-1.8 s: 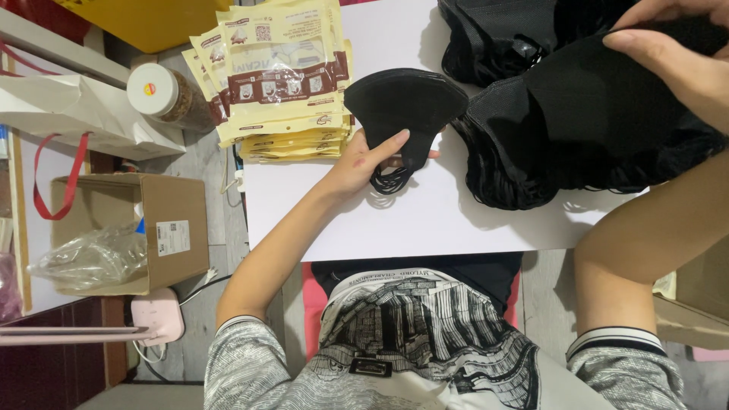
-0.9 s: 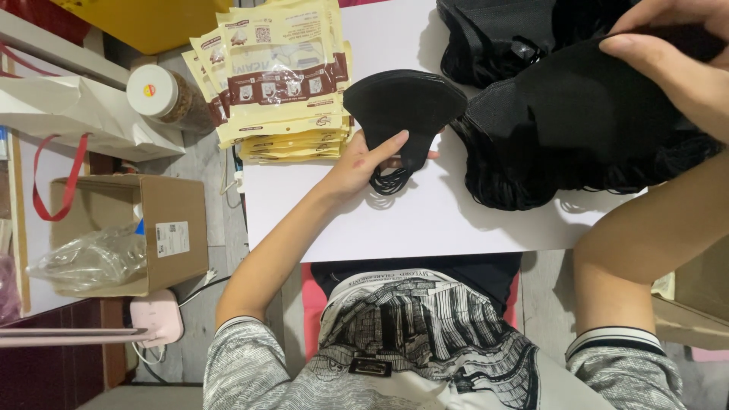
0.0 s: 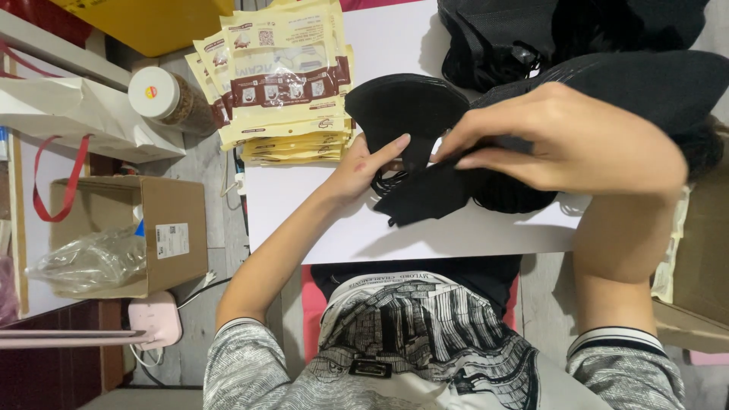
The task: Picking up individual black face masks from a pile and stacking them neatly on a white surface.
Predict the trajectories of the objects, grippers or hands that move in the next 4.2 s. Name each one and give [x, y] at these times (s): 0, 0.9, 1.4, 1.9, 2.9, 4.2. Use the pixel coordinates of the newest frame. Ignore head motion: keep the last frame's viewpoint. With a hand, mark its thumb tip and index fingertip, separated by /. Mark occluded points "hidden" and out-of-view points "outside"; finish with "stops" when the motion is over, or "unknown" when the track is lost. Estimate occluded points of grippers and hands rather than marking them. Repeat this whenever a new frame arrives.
stack of black face masks: [407, 112] [401, 115] [402, 119] [404, 122] [408, 127] [410, 126]
black face mask: [431, 190] [400, 138] [401, 134] [404, 133] [409, 135] [411, 132]
left hand: [407, 140]/[414, 140] [407, 157]/[422, 124] [404, 165]/[424, 122] [407, 165]/[425, 123] [412, 170]/[430, 137] [412, 178]/[426, 145]
right hand: [464, 172]/[440, 155] [430, 119]/[451, 112] [431, 108]/[459, 102] [432, 112]/[462, 99] [438, 117]/[435, 89] [440, 114]/[440, 89]

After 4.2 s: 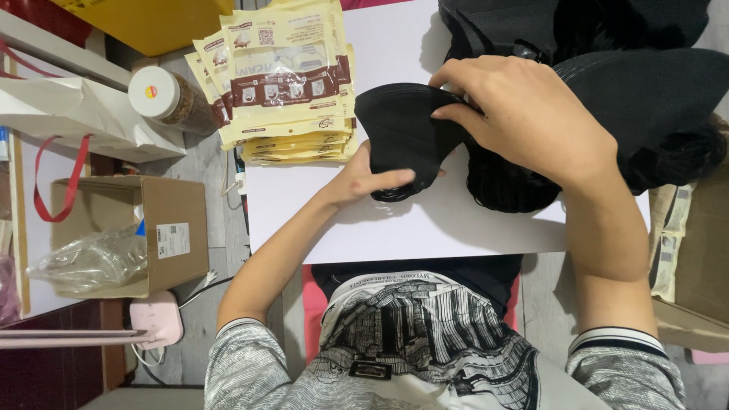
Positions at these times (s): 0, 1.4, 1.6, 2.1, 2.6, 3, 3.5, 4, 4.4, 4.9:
stack of black face masks: [410, 125] [412, 125] [412, 125] [411, 125] [411, 123] [410, 121] [409, 115] [405, 112] stops
left hand: [412, 177]/[426, 144] [417, 157]/[438, 144] [416, 157]/[438, 144] [416, 156]/[438, 143] [416, 154]/[438, 143] [415, 151]/[436, 139] [411, 143]/[437, 130] [409, 136]/[434, 128] [408, 134]/[431, 123] [408, 134]/[430, 122]
right hand: [440, 113]/[440, 87] [443, 110]/[443, 88] [443, 109]/[445, 88] [442, 110]/[443, 87] [445, 112]/[449, 87] [452, 111]/[454, 85] [495, 85]/[502, 51] [564, 66]/[585, 34] [574, 80]/[592, 40] [578, 80]/[593, 38]

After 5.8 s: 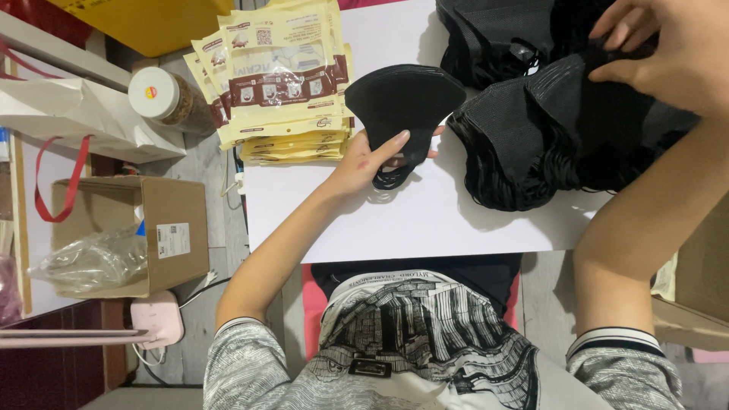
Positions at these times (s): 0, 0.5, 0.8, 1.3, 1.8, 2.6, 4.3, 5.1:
black face mask: hidden hidden [620, 117] [620, 117] [621, 114] [626, 110] [619, 80] [597, 88]
right hand: [587, 76]/[597, 40] [585, 75]/[600, 53] [581, 74]/[598, 60] [581, 71]/[597, 60] [586, 60]/[601, 58] [602, 60]/[605, 47] [638, 14]/[637, 8] [610, 21]/[618, 14]

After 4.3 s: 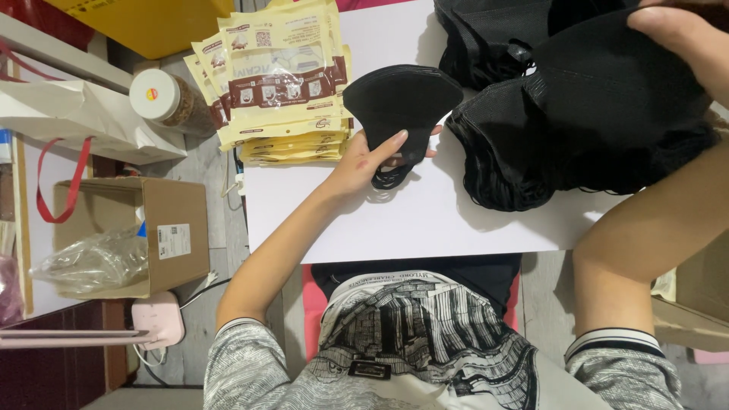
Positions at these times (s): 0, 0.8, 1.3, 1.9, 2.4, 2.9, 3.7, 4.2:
black face mask: [617, 82] [596, 90] [594, 89] [591, 92] [577, 98] [546, 108] [408, 189] [396, 150]
left hand: [406, 134]/[429, 121] [406, 134]/[430, 126] [408, 135]/[431, 127] [407, 134]/[431, 128] [407, 134]/[430, 125] [407, 134]/[430, 125] [407, 135]/[413, 124] [408, 147]/[420, 134]
right hand: [636, 15]/[636, 10] [608, 23]/[616, 16] [607, 22]/[612, 15] [600, 26]/[605, 30] [582, 33]/[588, 44] [553, 43]/[560, 49] [433, 172]/[433, 158] [423, 129]/[441, 119]

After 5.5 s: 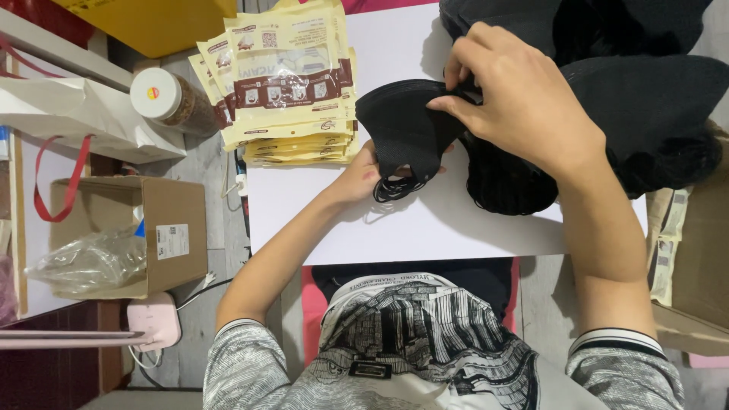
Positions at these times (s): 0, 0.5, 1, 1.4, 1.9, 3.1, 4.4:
left hand: [412, 162]/[438, 140] [414, 162]/[440, 143] [418, 165]/[441, 151] [417, 165]/[438, 153] [413, 162]/[440, 153] [362, 127]/[423, 149] [422, 150]/[435, 145]
right hand: [436, 106]/[459, 85] [438, 106]/[436, 74] [440, 109]/[434, 78] [439, 108]/[435, 82] [442, 112]/[438, 87] stops

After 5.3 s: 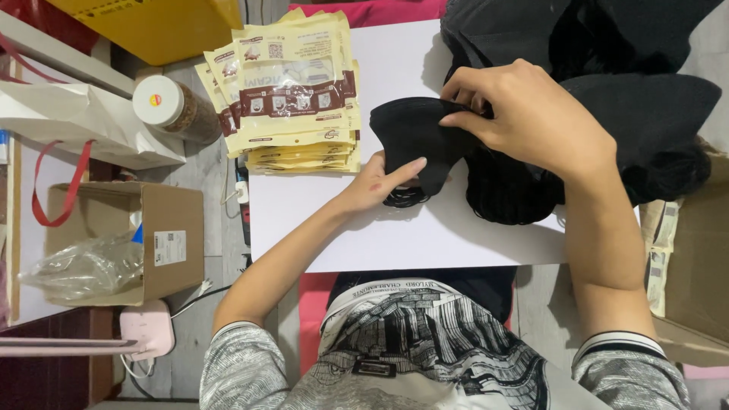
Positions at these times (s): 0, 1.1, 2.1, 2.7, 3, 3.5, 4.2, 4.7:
stack of black face masks: [420, 136] [415, 128] stops
left hand: [422, 162]/[435, 163] [414, 151]/[432, 154] stops
right hand: [447, 122]/[450, 102] [575, 103]/[592, 76] [586, 106]/[591, 73] [593, 108]/[591, 73] [593, 106]/[587, 78] [588, 106]/[592, 86] [586, 98]/[595, 86] [585, 96]/[594, 82]

